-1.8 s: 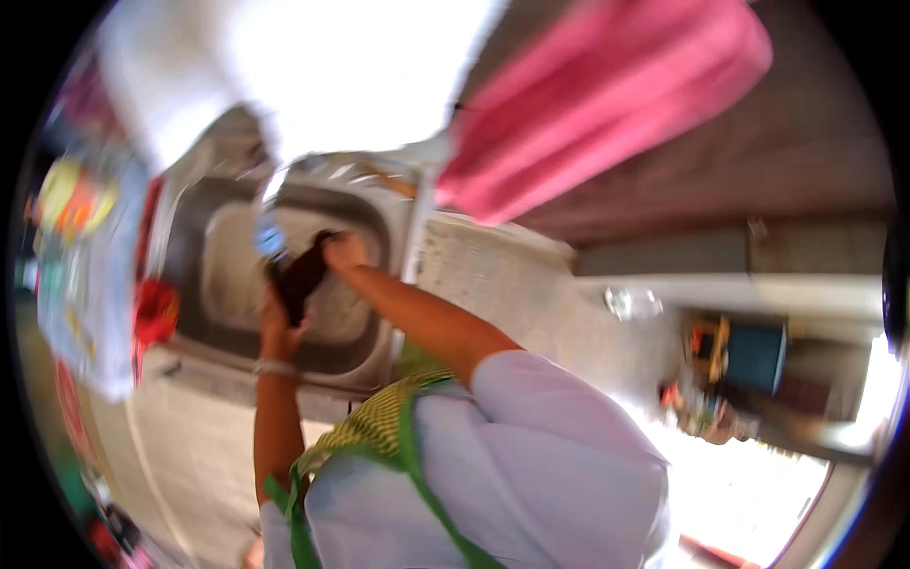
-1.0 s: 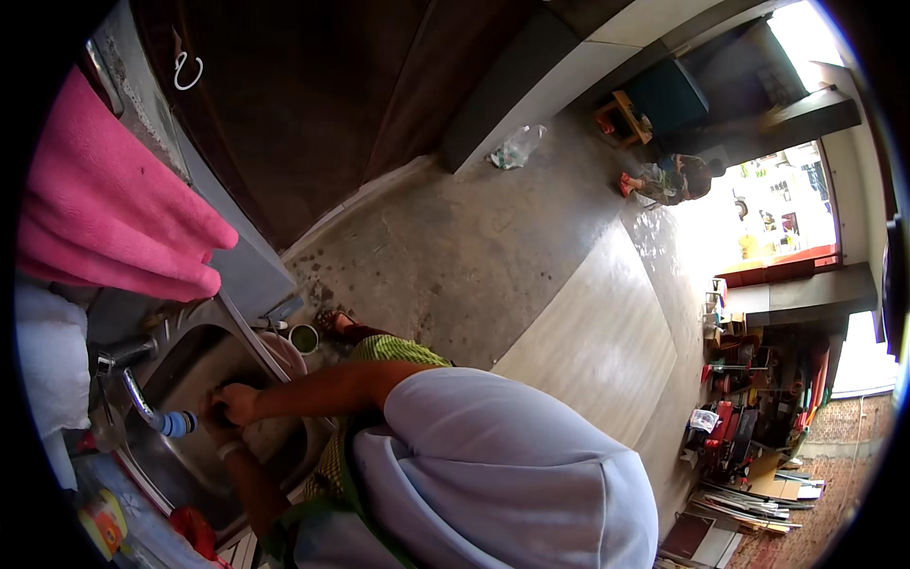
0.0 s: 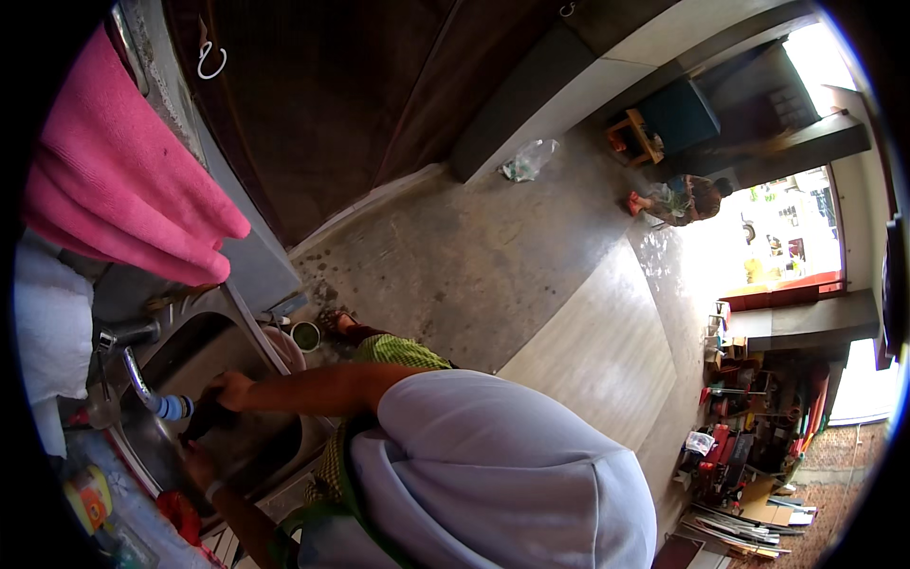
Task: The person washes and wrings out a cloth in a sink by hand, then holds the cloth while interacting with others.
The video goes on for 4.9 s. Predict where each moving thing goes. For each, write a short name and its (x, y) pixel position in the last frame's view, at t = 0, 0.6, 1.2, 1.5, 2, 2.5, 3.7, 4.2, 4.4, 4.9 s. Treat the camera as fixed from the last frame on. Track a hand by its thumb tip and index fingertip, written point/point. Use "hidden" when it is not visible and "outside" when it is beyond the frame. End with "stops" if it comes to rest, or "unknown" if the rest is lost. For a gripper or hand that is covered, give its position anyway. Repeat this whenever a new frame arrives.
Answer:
dark brown cloth: (208, 413) (221, 400) (221, 403) (221, 405) (221, 408) (233, 390) (248, 414) (222, 389) (231, 387) (225, 399)
left hand: (197, 441)/(186, 438) (229, 387)/(222, 379) (243, 397)/(230, 387) (252, 399)/(239, 386) (208, 422)/(195, 416) (229, 406)/(221, 394) (244, 397)/(235, 394) (190, 415)/(201, 409) (191, 408)/(206, 418) (202, 402)/(207, 398)
right hand: (220, 394)/(209, 390) (214, 386)/(216, 379) (218, 409)/(218, 397) (232, 400)/(233, 393) (237, 375)/(237, 364) (245, 381)/(246, 374) (220, 391)/(232, 392) (229, 340)/(238, 340) (222, 338)/(232, 338) (218, 360)/(218, 355)

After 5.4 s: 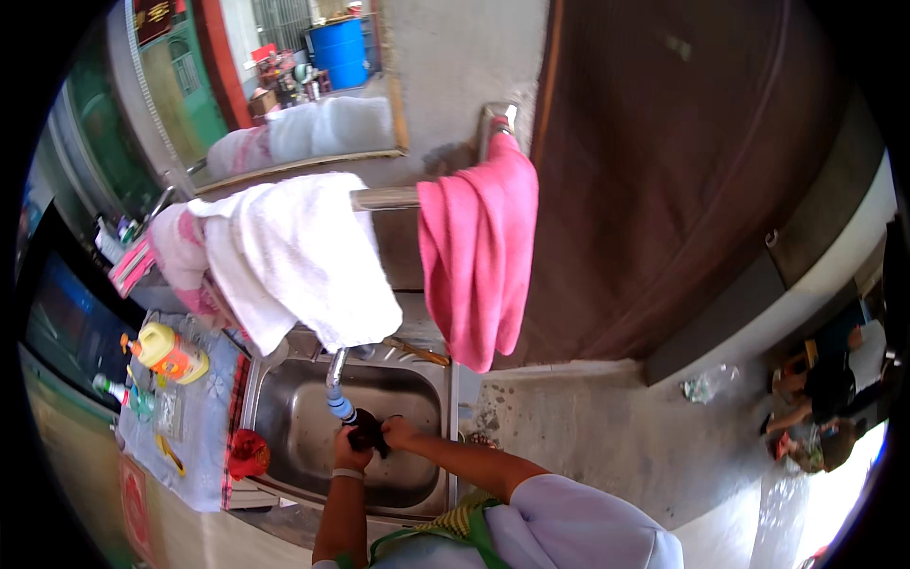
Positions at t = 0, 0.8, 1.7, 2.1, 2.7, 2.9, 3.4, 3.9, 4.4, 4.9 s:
dark brown cloth: (367, 431) (371, 434) (368, 455) (359, 448) (356, 432) (388, 435) (377, 457) (370, 461) (359, 450) (378, 449)
left hand: (353, 422)/(358, 417) (324, 439)/(320, 434) (352, 438)/(373, 437) (346, 446)/(360, 430) (396, 441)/(397, 444) (410, 444)/(392, 435) (383, 449)/(391, 454) (354, 446)/(372, 448) (332, 446)/(356, 437) (395, 448)/(398, 452)
right hand: (386, 434)/(384, 435) (365, 413)/(375, 411) (355, 419)/(371, 421) (356, 406)/(338, 418) (354, 415)/(358, 416) (368, 412)/(373, 409) (345, 369)/(331, 343) (343, 391)/(326, 372) (344, 391)/(330, 412) (322, 417)/(354, 429)

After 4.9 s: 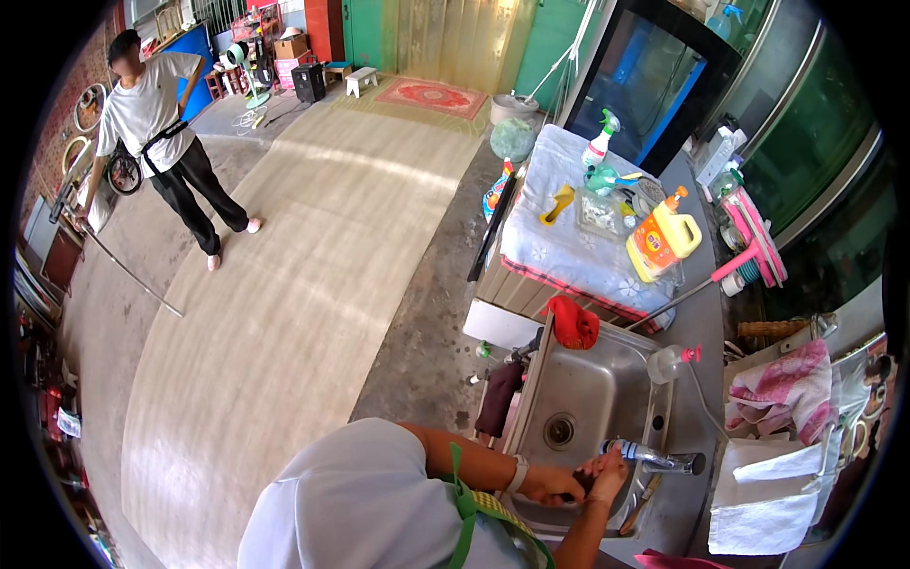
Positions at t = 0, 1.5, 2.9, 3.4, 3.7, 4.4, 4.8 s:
dark brown cloth: (583, 482) (554, 471) (525, 560) outside outside outside outside
left hand: (580, 498)/(573, 497) (551, 482)/(561, 458) (563, 542)/(549, 541) outside outside outside outside
right hand: (625, 441)/(606, 465) (592, 454)/(576, 459) outside/(545, 562) outside outside outside outside

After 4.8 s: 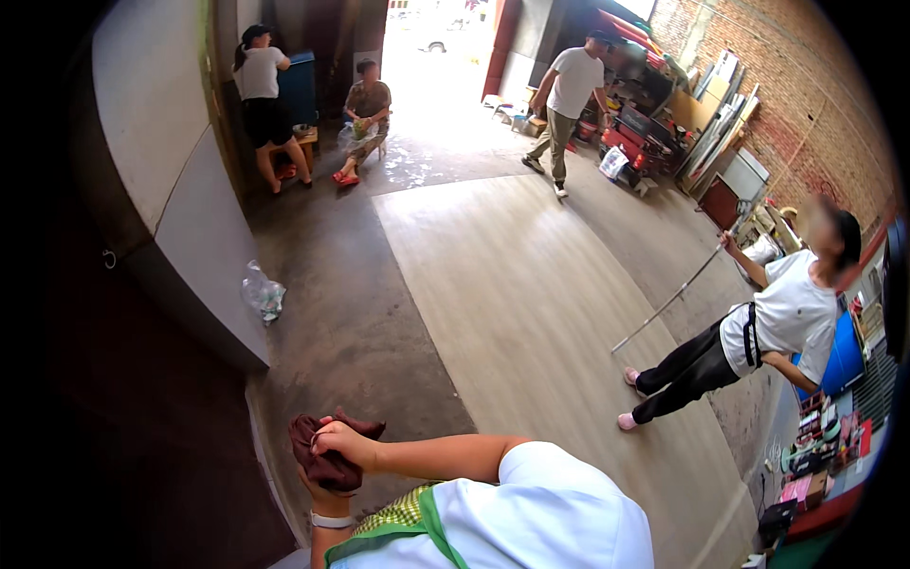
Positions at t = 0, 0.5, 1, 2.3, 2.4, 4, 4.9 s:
dark brown cloth: (326, 452) (400, 376) (507, 367) (490, 364) (490, 363) (501, 371) (542, 398)
left hand: (302, 436)/(313, 410) (379, 356)/(395, 323) (504, 337)/(529, 336) (492, 338)/(504, 327) (491, 334)/(504, 322) (518, 332)/(533, 326) (559, 370)/(568, 372)
right hand: (317, 445)/(316, 452) (456, 402)/(423, 385) (516, 351)/(500, 344) (506, 366)/(493, 367) (506, 366)/(494, 367) (497, 391)/(491, 375) (538, 408)/(537, 403)

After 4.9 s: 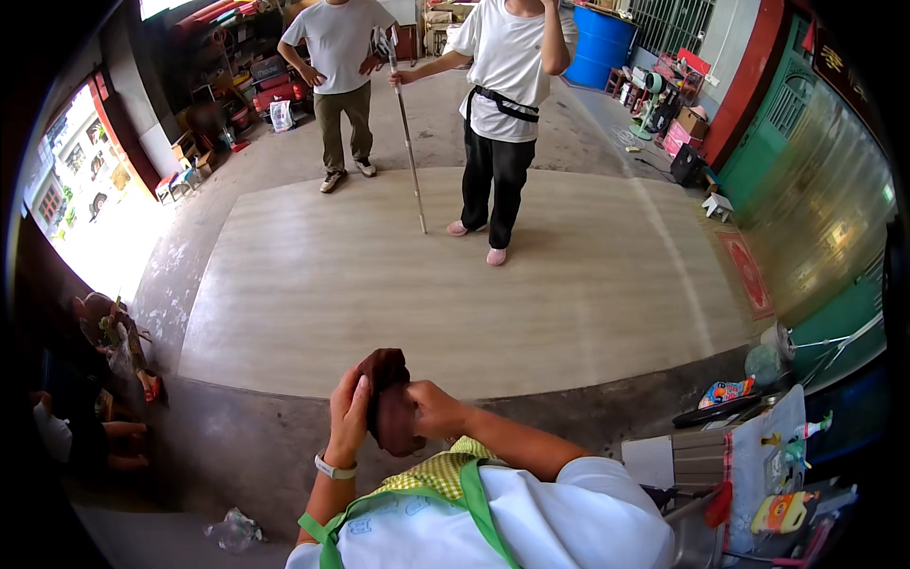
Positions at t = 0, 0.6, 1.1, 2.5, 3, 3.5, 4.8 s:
dark brown cloth: (390, 403) (516, 333) (540, 312) (551, 306) (550, 310) (550, 313) (559, 316)
left hand: (369, 373)/(379, 360) (440, 337)/(443, 329) (531, 288)/(543, 292) (557, 278)/(562, 279) (561, 279)/(563, 280) (563, 284)/(566, 283) (566, 292)/(567, 292)
right hand: (397, 412)/(394, 405) (550, 304)/(510, 308) (538, 282)/(517, 286) (563, 278)/(543, 276) (555, 285)/(539, 285) (560, 290)/(539, 287) (564, 287)/(545, 288)

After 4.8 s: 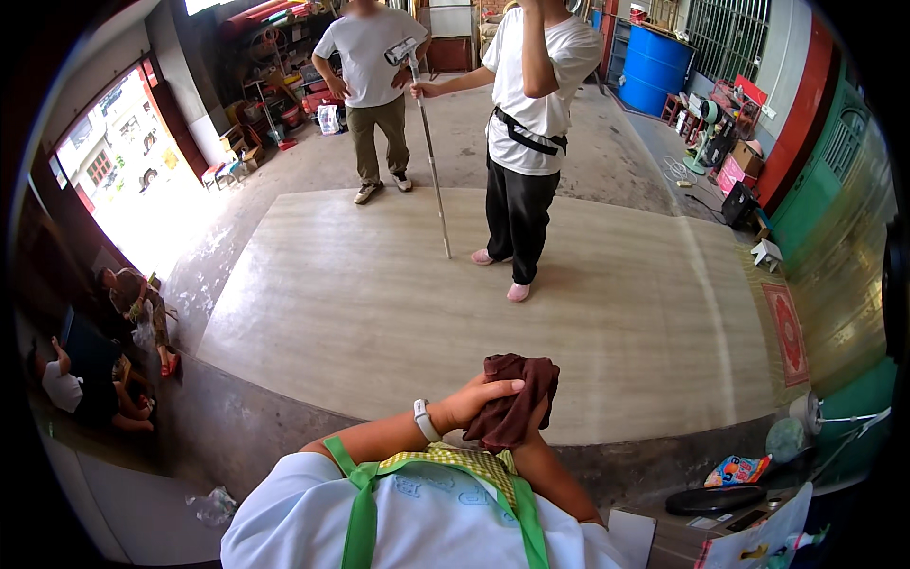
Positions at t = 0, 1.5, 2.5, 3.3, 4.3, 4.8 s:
dark brown cloth: (513, 401) (513, 402) (514, 403) (516, 401) (414, 394) (356, 398)
right hand: (530, 366)/(506, 364) (529, 370)/(500, 369) (533, 372)/(510, 368) (542, 375)/(516, 363) (425, 360)/(410, 361) (360, 366)/(350, 370)

